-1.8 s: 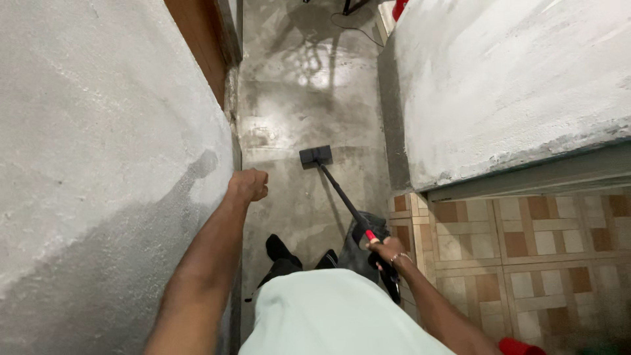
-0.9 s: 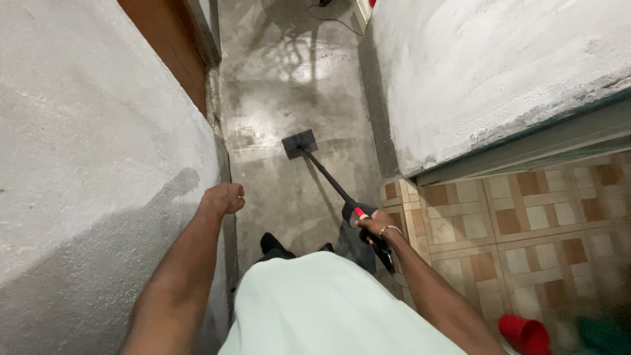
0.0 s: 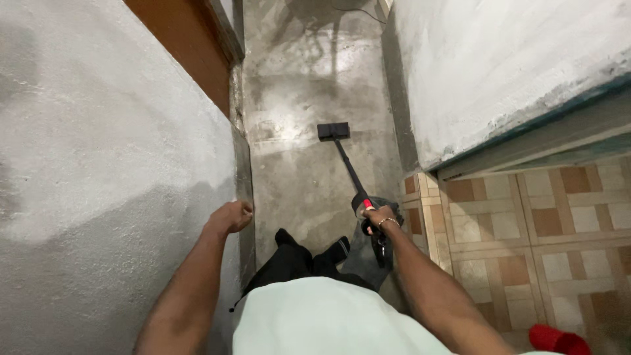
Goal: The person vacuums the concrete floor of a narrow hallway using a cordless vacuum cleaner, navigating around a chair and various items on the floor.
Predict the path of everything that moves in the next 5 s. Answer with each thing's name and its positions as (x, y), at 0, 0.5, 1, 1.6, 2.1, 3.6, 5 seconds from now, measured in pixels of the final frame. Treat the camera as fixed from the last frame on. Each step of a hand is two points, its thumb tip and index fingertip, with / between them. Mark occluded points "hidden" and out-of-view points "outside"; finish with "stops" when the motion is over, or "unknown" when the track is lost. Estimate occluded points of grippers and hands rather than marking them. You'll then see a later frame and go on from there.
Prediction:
black cordless stick vacuum cleaner: (361, 192) (366, 210) (360, 233) (364, 233) (382, 196) (391, 182) (375, 208)
left hand: (248, 217)/(247, 212) (237, 216)/(240, 212) (230, 234)/(232, 227) (235, 222)/(237, 214) (247, 197)/(248, 191) (249, 152)/(250, 150) (271, 116)/(275, 117)
right hand: (361, 211)/(370, 218) (366, 242)/(374, 227) (355, 262)/(366, 251) (360, 257)/(370, 247) (382, 216)/(389, 209) (390, 205)/(398, 198) (370, 233)/(381, 232)

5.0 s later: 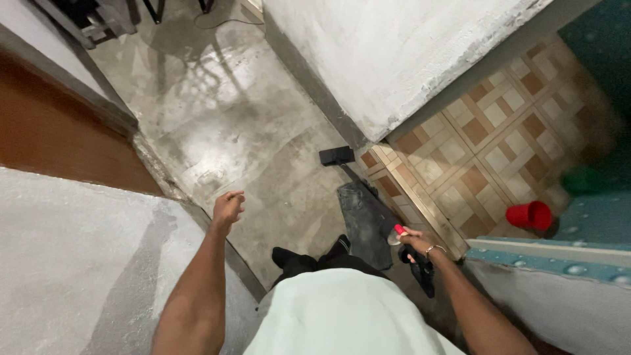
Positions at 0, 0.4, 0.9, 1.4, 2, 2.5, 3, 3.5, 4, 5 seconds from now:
black cordless stick vacuum cleaner: (385, 212) (374, 197) (400, 214) (389, 214) (397, 251) (397, 274) (402, 278) (436, 286) (430, 266) (457, 289)
left hand: (240, 197)/(243, 194) (247, 213)/(249, 209) (255, 256)/(252, 250) (299, 311)/(293, 303) (287, 338)/(283, 330) (303, 354)/(296, 342) outside/(312, 352) outside outside outside
right hand: (398, 239)/(402, 229) (388, 219)/(391, 209) (419, 239)/(418, 226) (408, 232)/(404, 219) (419, 271)/(414, 253) (423, 295)/(416, 275) (424, 298)/(419, 279) (463, 307)/(455, 284) (451, 281)/(442, 264) (482, 308)/(474, 292)

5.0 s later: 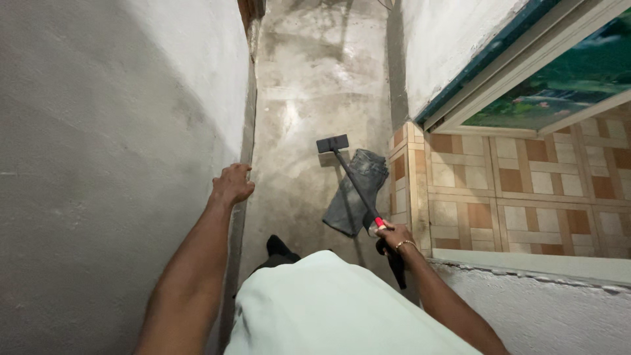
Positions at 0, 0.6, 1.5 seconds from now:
left hand: (249, 185)/(248, 169) (245, 190)/(242, 174) (244, 168)/(245, 155)
right hand: (375, 231)/(379, 225) (376, 220)/(383, 210) (372, 227)/(378, 220)

